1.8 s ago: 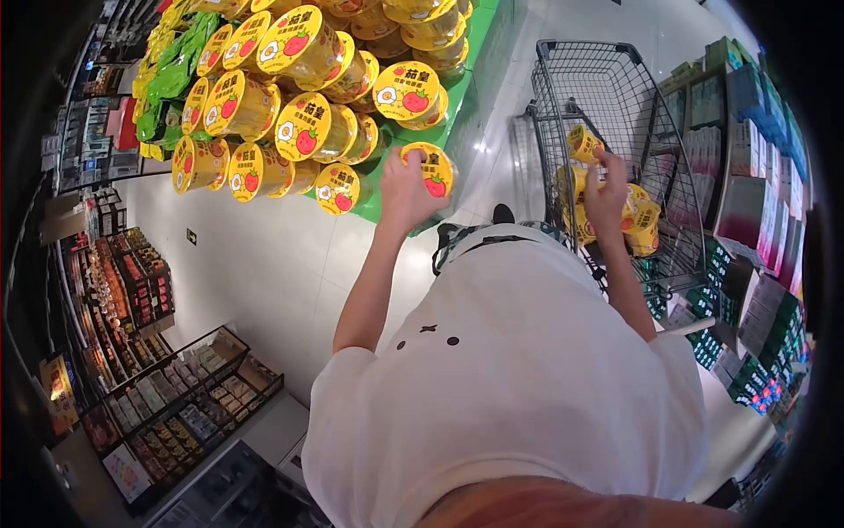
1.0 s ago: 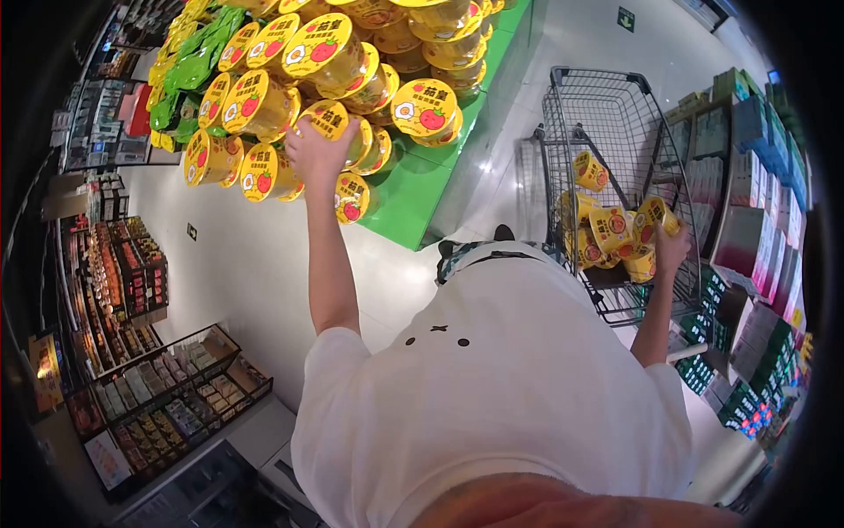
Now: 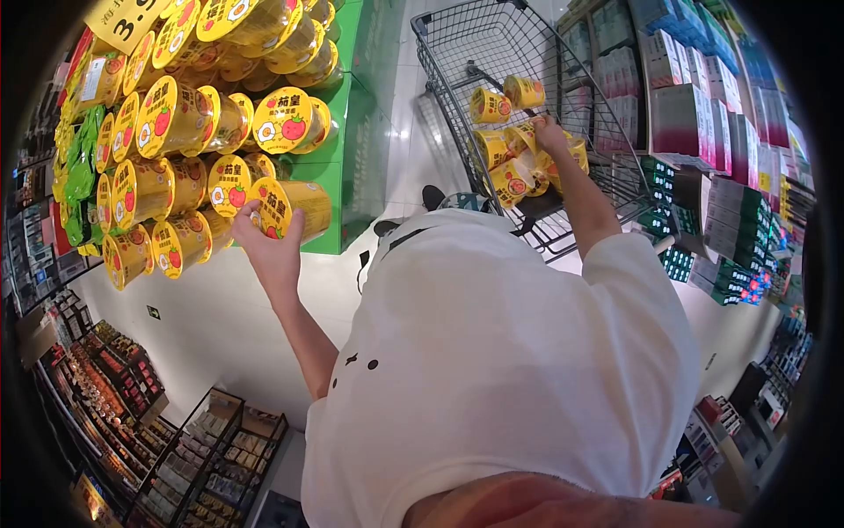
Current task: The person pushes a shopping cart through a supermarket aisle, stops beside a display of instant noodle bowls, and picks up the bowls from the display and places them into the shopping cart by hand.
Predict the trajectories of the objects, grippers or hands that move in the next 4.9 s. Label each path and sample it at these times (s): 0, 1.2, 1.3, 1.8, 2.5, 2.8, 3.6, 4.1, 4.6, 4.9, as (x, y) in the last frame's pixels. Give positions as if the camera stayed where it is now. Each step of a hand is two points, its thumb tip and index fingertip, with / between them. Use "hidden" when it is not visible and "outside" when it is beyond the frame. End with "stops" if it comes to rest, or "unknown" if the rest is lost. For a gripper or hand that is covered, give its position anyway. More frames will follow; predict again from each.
yellow instant noodle bowl: (287, 209) (534, 117) (531, 118) (532, 114) hidden hidden hidden hidden hidden hidden
yellow instant noodle bowl: (285, 120) (285, 120) (285, 120) (280, 120) (446, 110) (534, 113) (527, 123) (513, 136) hidden hidden
yellow instant noodle bowl: (259, 232) (259, 232) (259, 232) (259, 232) (259, 232) (258, 223) (263, 222) (327, 206) (476, 92) (536, 99)
left hand: (298, 211)/(258, 203) (311, 156)/(274, 144) (308, 149)/(265, 141) (315, 122)/(271, 119) (373, 168)/(339, 138) (258, 217)/(231, 226) (278, 227)/(247, 235) (337, 233)/(299, 221) (373, 157)/(327, 129) (339, 137)/(294, 125)
right hand: (535, 119)/(544, 118) (536, 131)/(559, 115) (533, 135)/(555, 116) (511, 140)/(518, 129) (468, 114)/(464, 103) (545, 111)/(558, 111) (532, 129)/(540, 113) (453, 131)/(449, 116) (483, 105)/(489, 95) (540, 105)/(560, 101)

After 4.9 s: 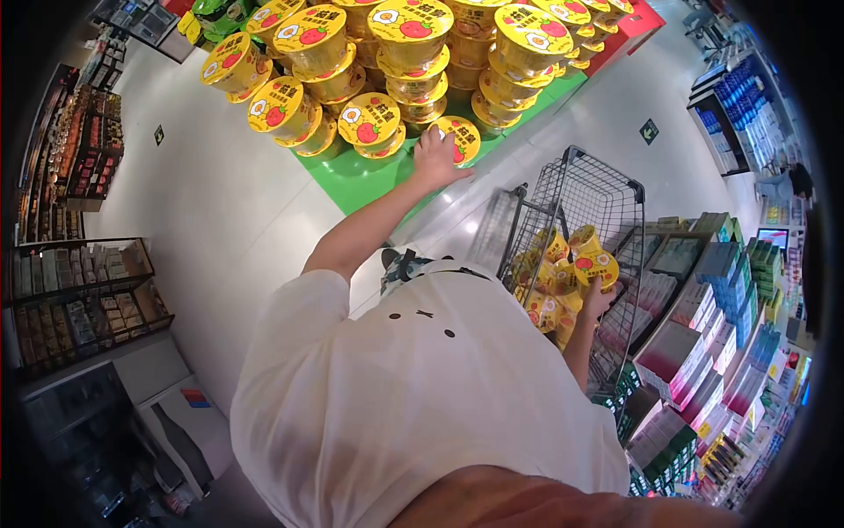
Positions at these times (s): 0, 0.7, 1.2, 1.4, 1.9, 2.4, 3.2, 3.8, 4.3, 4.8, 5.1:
yellow instant noodle bowl: (596, 268) (603, 293) stops
yellow instant noodle bowl: (455, 140) (451, 147) (512, 200) (530, 209) (583, 242) (589, 240) hidden hidden hidden hidden hidden
yellow instant noodle bowl: (369, 120) (369, 120) (369, 120) (369, 120) (374, 116) (376, 128) (597, 225) (562, 242) (583, 234) hidden hidden
yellow instant noodle bowl: (278, 106) (278, 106) (278, 106) (278, 106) (278, 106) (278, 106) (291, 98) (277, 109) (357, 166) (527, 226) (582, 254)
left hand: (471, 174)/(452, 134) (464, 171)/(446, 137) (508, 226)/(511, 183) (521, 238)/(524, 193) (403, 130)/(370, 102) (402, 150)/(373, 116) (332, 85)/(297, 70) (291, 106)/(256, 97) (369, 184)/(346, 148) (513, 252)/(529, 207) (440, 166)/(421, 133)
right hand: (599, 275)/(611, 282) (607, 297)/(615, 314) (542, 222)/(537, 213) (545, 220)/(542, 210) (573, 249)/(591, 246) (568, 240)/(576, 235) (607, 237)/(608, 239) (553, 250)/(573, 244) (540, 232)/(546, 220) (541, 234)/(536, 219) (582, 267)/(597, 272)

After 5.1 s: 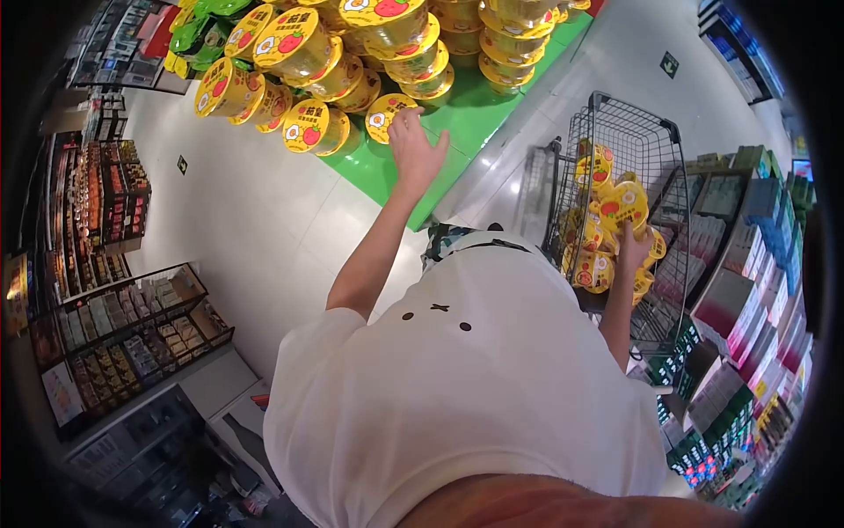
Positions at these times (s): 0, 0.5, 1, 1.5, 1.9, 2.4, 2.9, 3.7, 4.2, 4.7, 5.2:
yellow instant noodle bowl: (625, 207) (612, 225) (612, 230) hidden hidden hidden hidden hidden hidden hidden hidden
yellow instant noodle bowl: (390, 119) (396, 113) (484, 165) (621, 197) (626, 230) (626, 230) (626, 230) hidden hidden hidden hidden
yellow instant noodle bowl: (307, 125) (307, 125) (307, 125) (310, 119) (307, 123) (302, 143) (468, 176) (630, 234) (623, 229) stops
yellow instant noodle bowl: (335, 133) (335, 133) (335, 133) (335, 133) (335, 133) (335, 133) (335, 133) (327, 130) (331, 134) (415, 177) (595, 229)
left hand: (460, 140)/(432, 110) (420, 130)/(388, 104) (498, 198)/(480, 150) (341, 114)/(305, 107) (324, 128)/(287, 123) (320, 148)/(282, 141) (476, 214)/(469, 161) (352, 133)/(318, 127) (353, 139)/(316, 134) (426, 208)/(403, 173) (515, 226)/(520, 183)
right hand: (628, 221)/(644, 225) (612, 235)/(626, 233) (533, 183)/(536, 169) (626, 207)/(639, 205) (622, 236)/(646, 234) (592, 204)/(612, 198) (529, 192)/(533, 169) (622, 259)/(645, 259) (612, 244)/(631, 240) (535, 193)/(546, 173) (605, 240)/(614, 224)

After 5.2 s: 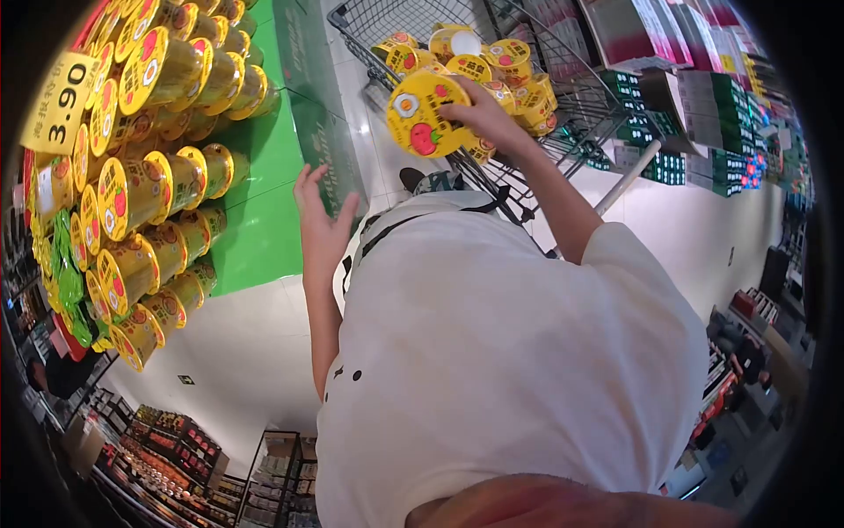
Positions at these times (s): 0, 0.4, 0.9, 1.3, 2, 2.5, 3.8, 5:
metal shopping cart: (488, 82) (488, 82) (488, 82) (487, 105) (450, 136) (433, 164) (438, 252) (420, 258)
yellow instant noodle bowl: (429, 114) (513, 144) (509, 144) (503, 161) hidden hidden hidden hidden
yellow instant noodle bowl: (135, 339) (135, 339) (135, 339) (135, 339) (135, 339) (125, 335) (230, 363) (443, 199)
left hand: (360, 200)/(324, 170) (357, 201)/(343, 184) (362, 227)/(350, 215) (368, 246)/(358, 230) (319, 340)/(314, 333) (137, 359)/(114, 370) (235, 419)/(205, 392) (207, 317)/(191, 312)
right hand: (441, 114)/(438, 90) (513, 150)/(517, 120) (488, 155)/(495, 132) (542, 216)/(548, 219) (491, 275)/(502, 270) (466, 314)/(474, 309) (446, 365)/(450, 369) (440, 210)/(475, 202)

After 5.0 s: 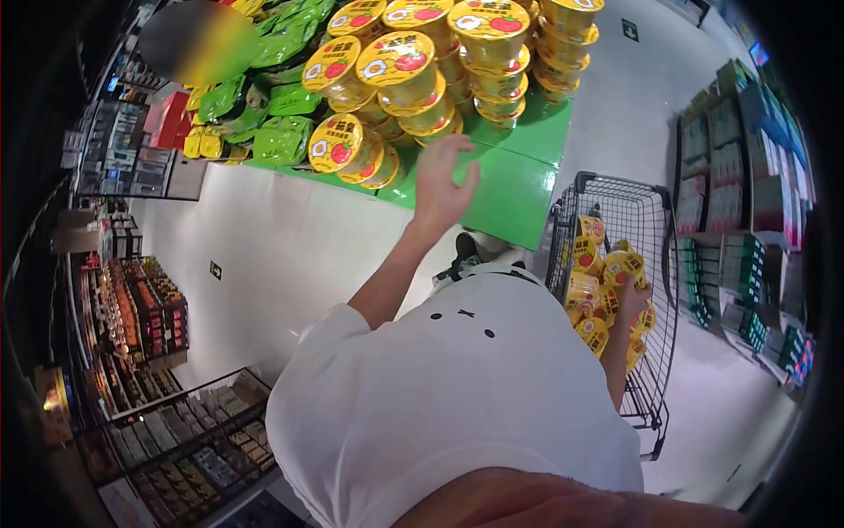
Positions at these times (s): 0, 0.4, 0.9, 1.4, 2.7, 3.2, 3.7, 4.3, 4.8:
yellow instant noodle bowl: (338, 143) (339, 136) (454, 174) (592, 236) (602, 236) hidden hidden hidden hidden
yellow instant noodle bowl: (363, 160) (363, 160) (363, 160) (363, 160) (484, 196) (577, 230) (609, 256) (612, 261) (616, 264)
yellow instant noodle bowl: (382, 170) (382, 170) (382, 170) (382, 170) (382, 170) (382, 170) (378, 160) (375, 174) (543, 220)
left hand: (477, 170)/(468, 150) (364, 150)/(326, 137) (455, 214)/(441, 167) (524, 225)/(528, 197) (483, 223)/(472, 179) (515, 214)/(510, 189) (398, 166)/(362, 155) (399, 187)/(364, 169) (541, 260)/(545, 205)
right hand: (630, 272)/(648, 285) (617, 259)/(634, 262) (591, 251)/(597, 242) (602, 250)/(606, 241) (589, 253)/(591, 247) (591, 245)/(594, 237) (613, 260)/(628, 277) (606, 270)/(612, 264) (558, 233)/(556, 217)

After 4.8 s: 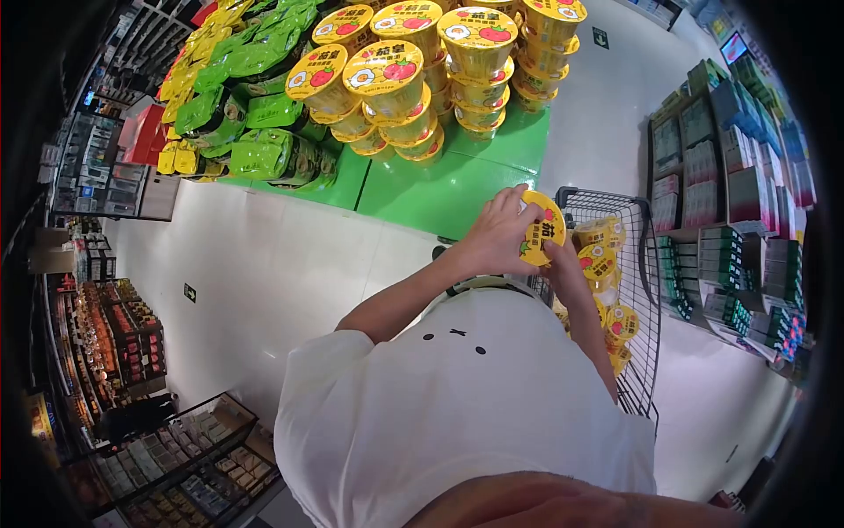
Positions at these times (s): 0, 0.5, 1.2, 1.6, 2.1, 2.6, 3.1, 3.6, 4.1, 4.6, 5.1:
yellow instant noodle bowl: (538, 227) (631, 284) (636, 326) (636, 326) hidden hidden hidden hidden hidden hidden hidden
yellow instant noodle bowl: (385, 73) (393, 74) (424, 90) (560, 245) (639, 263) (629, 259) (631, 262) (643, 263) stops
yellow instant noodle bowl: (400, 107) (400, 107) (400, 107) (400, 107) (400, 107) (401, 97) (414, 107) (532, 188) (599, 221) (615, 225) (599, 255)
left hand: (535, 265)/(537, 212) (412, 87)/(380, 53) (427, 124)/(407, 71) (542, 273)/(570, 230) (468, 154)/(457, 124) (433, 120)/(409, 83) (418, 121)/(406, 79) (521, 217)/(541, 168) (547, 239)/(553, 204) (434, 142)/(426, 117) (359, 81)/(311, 65)
right hand: (549, 238)/(545, 222) (630, 289)/(624, 301) (613, 292)/(607, 293) (571, 252)/(561, 237) (639, 262)/(652, 279) (636, 257)/(630, 268) (622, 274)/(632, 279) (563, 234)/(572, 214) (602, 228)/(623, 223) (622, 227)/(629, 215) (610, 252)/(621, 242)

